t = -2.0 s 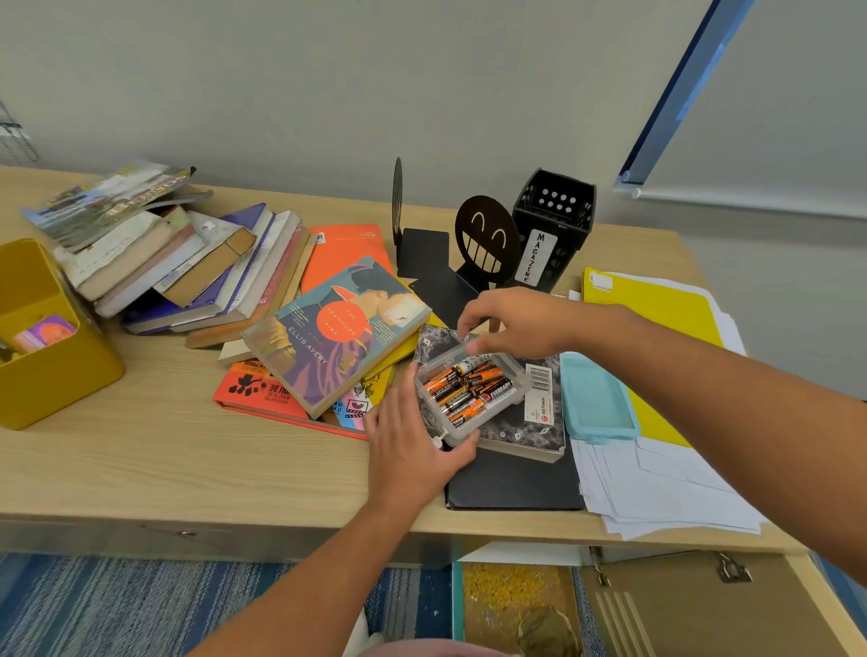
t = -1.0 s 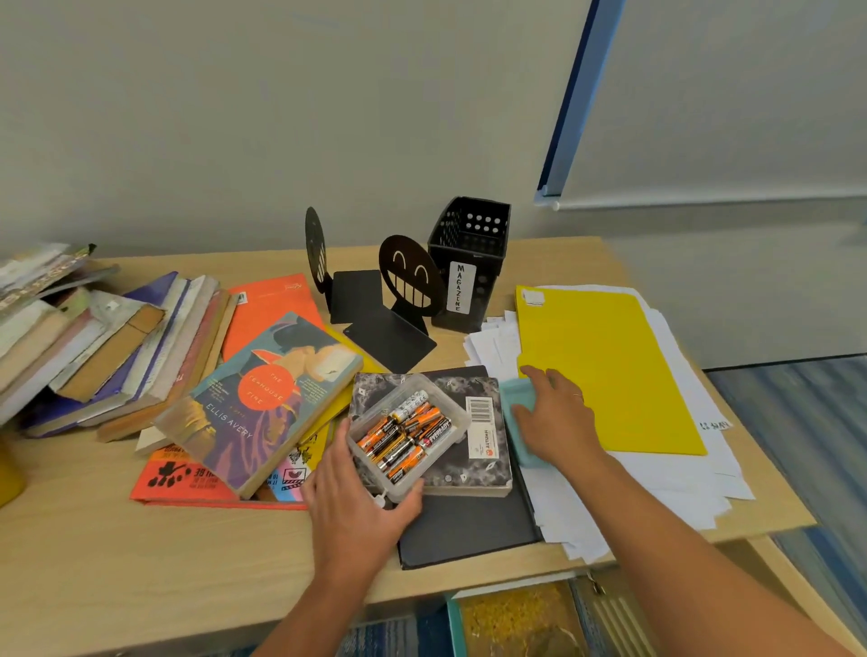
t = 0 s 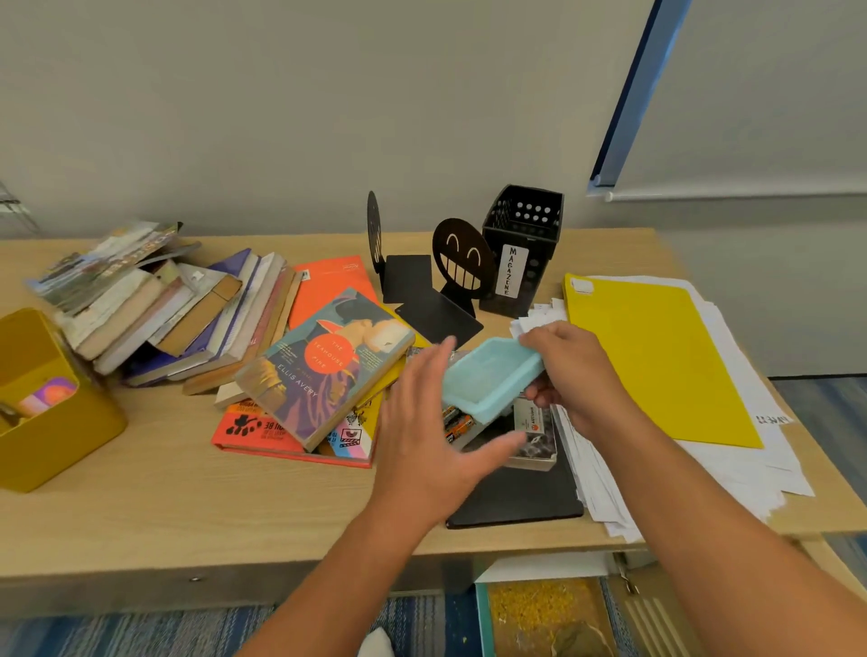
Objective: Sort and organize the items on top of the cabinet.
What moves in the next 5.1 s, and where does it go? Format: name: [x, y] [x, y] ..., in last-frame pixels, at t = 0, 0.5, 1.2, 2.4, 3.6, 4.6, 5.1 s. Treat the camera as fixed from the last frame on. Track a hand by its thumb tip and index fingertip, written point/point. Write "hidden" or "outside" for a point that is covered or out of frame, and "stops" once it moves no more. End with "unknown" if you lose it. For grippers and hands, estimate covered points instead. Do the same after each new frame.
clear plastic battery box: [462, 427] [462, 427] [505, 409] hidden hidden [417, 447] [405, 442]
light blue lid: [490, 377] [479, 362] [481, 387] [482, 393] [489, 395] [442, 406] [430, 410]
left hand: [516, 430]/[453, 336] [424, 322]/[455, 340] [477, 438]/[471, 375] [503, 413]/[492, 370] [490, 423]/[474, 375] [425, 375]/[423, 351] [395, 435]/[404, 424]
right hand: [526, 335]/[523, 344] [492, 342]/[482, 327] [503, 347]/[486, 339] [521, 366]/[506, 363] [498, 361]/[491, 380] [428, 402]/[446, 334] [428, 404]/[444, 345]

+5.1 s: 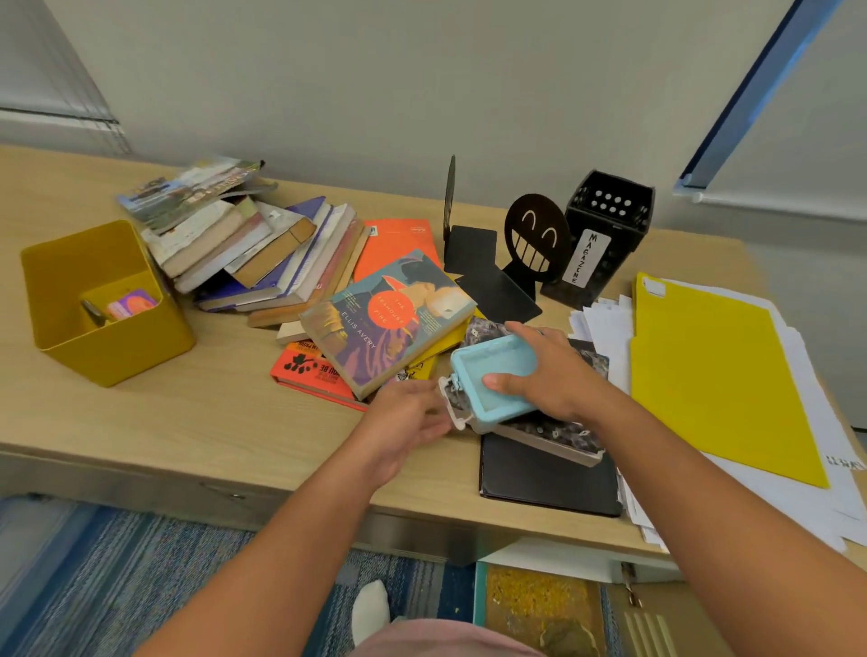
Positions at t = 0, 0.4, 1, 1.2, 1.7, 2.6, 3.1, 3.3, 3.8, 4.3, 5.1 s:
clear plastic battery box: [461, 406] [480, 421] [508, 410] [510, 411] [495, 400] [546, 338] [497, 298] [486, 292] [521, 291] stops
light blue lid: [497, 378] [497, 379] [505, 372] [507, 373] [492, 360] [541, 301] [491, 274] [486, 266] stops
yellow folder: [718, 373] [718, 373] [718, 373] [718, 373] [718, 373] [718, 373] [718, 373] [718, 373] [718, 373] [732, 374] outside
left hand: [447, 399]/[457, 390] [480, 402]/[480, 381] [505, 381]/[467, 358] [502, 370]/[468, 350] [471, 350]/[455, 322] [442, 370]/[442, 334] [405, 414]/[398, 355] [401, 412]/[396, 354] [560, 409]/[575, 392] [687, 415]/[659, 378] [811, 265]/outside
right hand: [484, 376]/[506, 321] [484, 374]/[506, 320] [508, 339]/[534, 308] [535, 336]/[543, 318] [526, 348]/[529, 320] [554, 303]/[552, 304] [496, 270]/[505, 281] [503, 268]/[516, 277] [634, 356]/[628, 344] [760, 446]/[811, 438] outside/[839, 407]

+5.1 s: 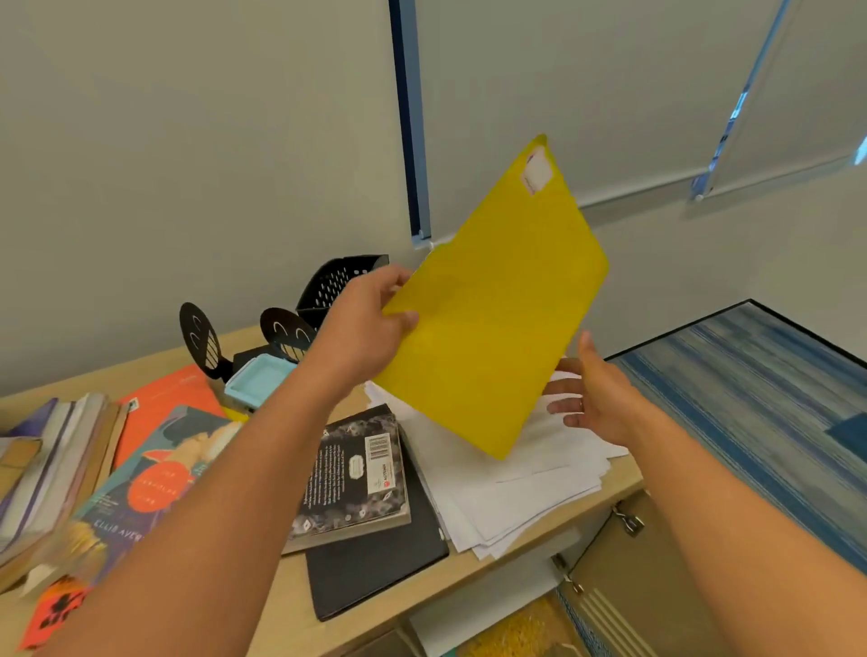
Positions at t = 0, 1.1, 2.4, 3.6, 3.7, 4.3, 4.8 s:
yellow folder: [494, 305] [379, 405] [279, 496] stops
stack of white papers marked PAGE 22: [522, 467] [522, 467] [522, 467] [535, 391] [540, 391] [543, 422] [546, 403]
left hand: [419, 305]/[435, 286] [130, 437]/[164, 425] [447, 474]/[432, 424] [532, 421]/[496, 399] [527, 419]/[493, 394] [510, 404]/[450, 383] [501, 396]/[438, 380]
right hand: [582, 334]/[541, 369] [487, 426]/[489, 402] [531, 410]/[535, 389] [558, 390]/[566, 380] [564, 397]/[568, 379] [567, 417]/[564, 404] [581, 417]/[574, 392]

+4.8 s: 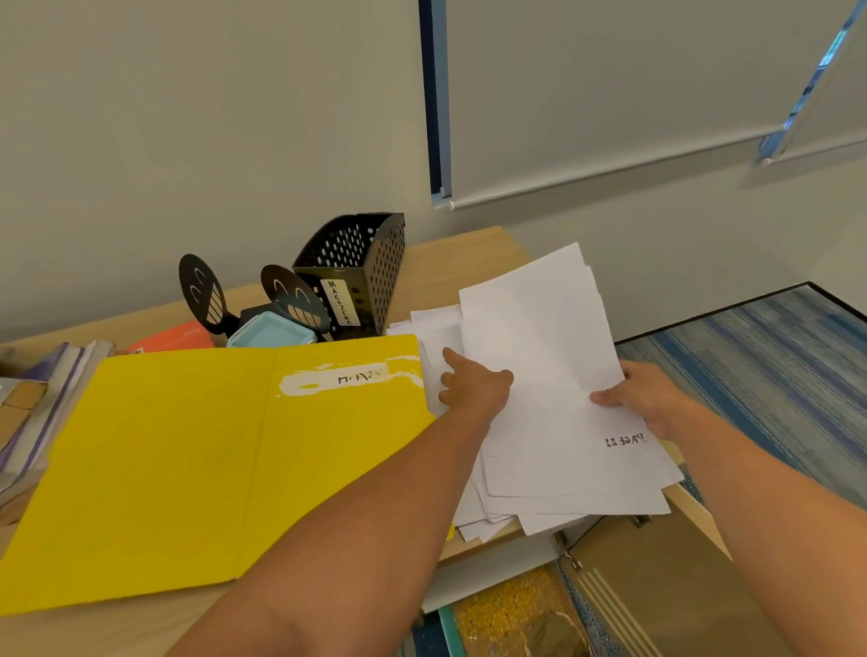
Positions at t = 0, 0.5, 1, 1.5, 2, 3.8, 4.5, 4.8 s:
stack of white papers marked PAGE 22: [555, 386] [555, 390] [551, 389] [538, 337] [321, 171] [251, 440] [311, 466] [303, 467]
left hand: [506, 375]/[441, 352] [499, 372]/[433, 356] [498, 377]/[490, 347] [485, 344]/[480, 311] [283, 235]/[235, 176] [209, 396]/[206, 377] [270, 445]/[243, 422] [262, 418]/[251, 408]
right hand: [592, 403]/[588, 376] [593, 410]/[589, 377] [584, 406]/[583, 377] [567, 353]/[566, 324] [404, 245]/[414, 208] [328, 393]/[322, 381] [373, 402]/[401, 368] [351, 430]/[358, 397]

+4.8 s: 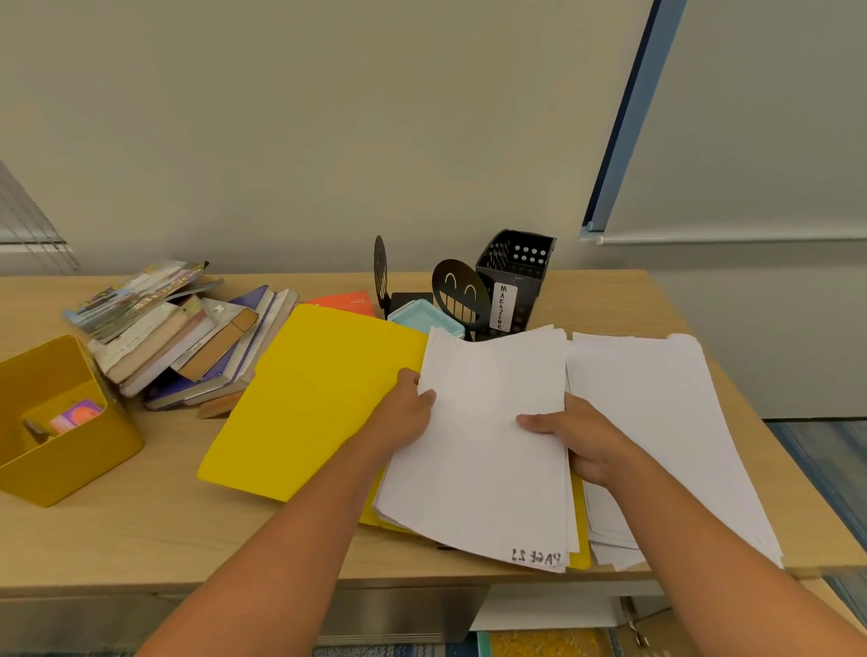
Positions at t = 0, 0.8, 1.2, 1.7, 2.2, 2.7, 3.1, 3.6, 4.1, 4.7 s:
stack of white papers marked PAGE 22: [485, 443] [500, 366] [492, 443] [496, 442] [505, 444] [549, 438] stops
stack of blank white papers: [664, 433] [664, 433] [664, 433] [664, 433] [664, 433] [664, 433] [664, 433] [697, 431] [751, 408] [810, 424]
left hand: [430, 391]/[415, 379] [425, 359]/[417, 315] [434, 428]/[428, 391] [450, 390]/[424, 357] [481, 393]/[459, 355] [513, 407]/[492, 364] [654, 485]/[658, 450] [653, 516]/[627, 458] [666, 424]/[623, 350] [689, 381]/[657, 361]
right hand: [515, 424]/[517, 397] [551, 367]/[564, 330] [546, 432]/[553, 406] [555, 408]/[574, 389] [554, 408]/[571, 387] [590, 408]/[598, 383] [699, 449]/[735, 428] [690, 451]/[699, 431] [744, 450]/[745, 425] [785, 488]/[756, 447]

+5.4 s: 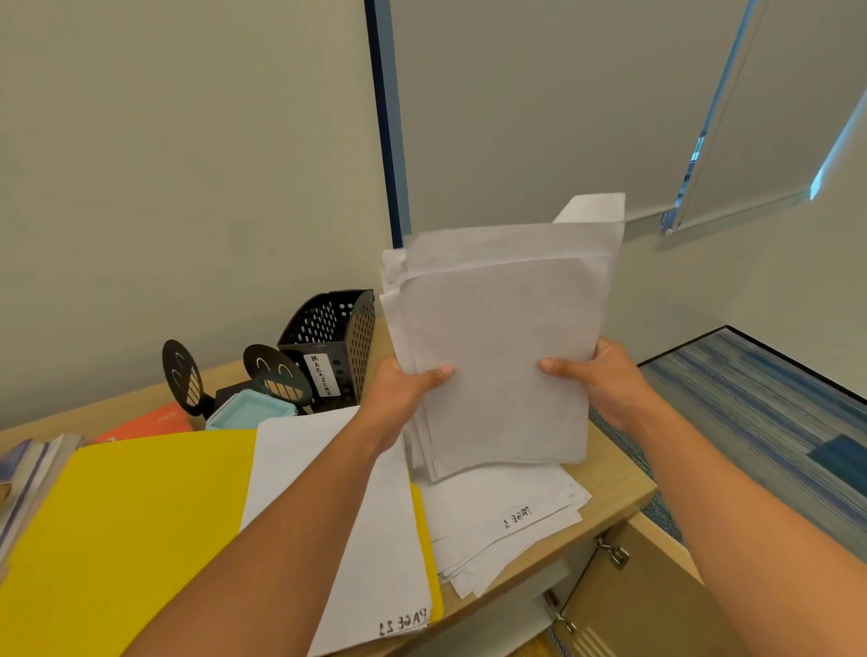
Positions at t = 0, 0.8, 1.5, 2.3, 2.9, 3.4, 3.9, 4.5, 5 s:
stack of blank white papers: [501, 348] [495, 375] [472, 387] [306, 526] [313, 536] [319, 534] [312, 537] stops
left hand: [453, 369]/[444, 349] [462, 396]/[447, 368] [428, 380]/[401, 340] [272, 507]/[255, 473] [330, 491]/[310, 448] [330, 483]/[310, 443] [335, 487]/[320, 447] [341, 481]/[322, 443] [466, 501]/[474, 485]
right hand: [543, 366]/[543, 342] [525, 395]/[526, 371] [504, 376]/[502, 356] [376, 473]/[400, 444] [362, 462]/[388, 424] [373, 443]/[400, 421] [339, 480]/[342, 448] [357, 450]/[360, 429] [500, 446]/[513, 423]

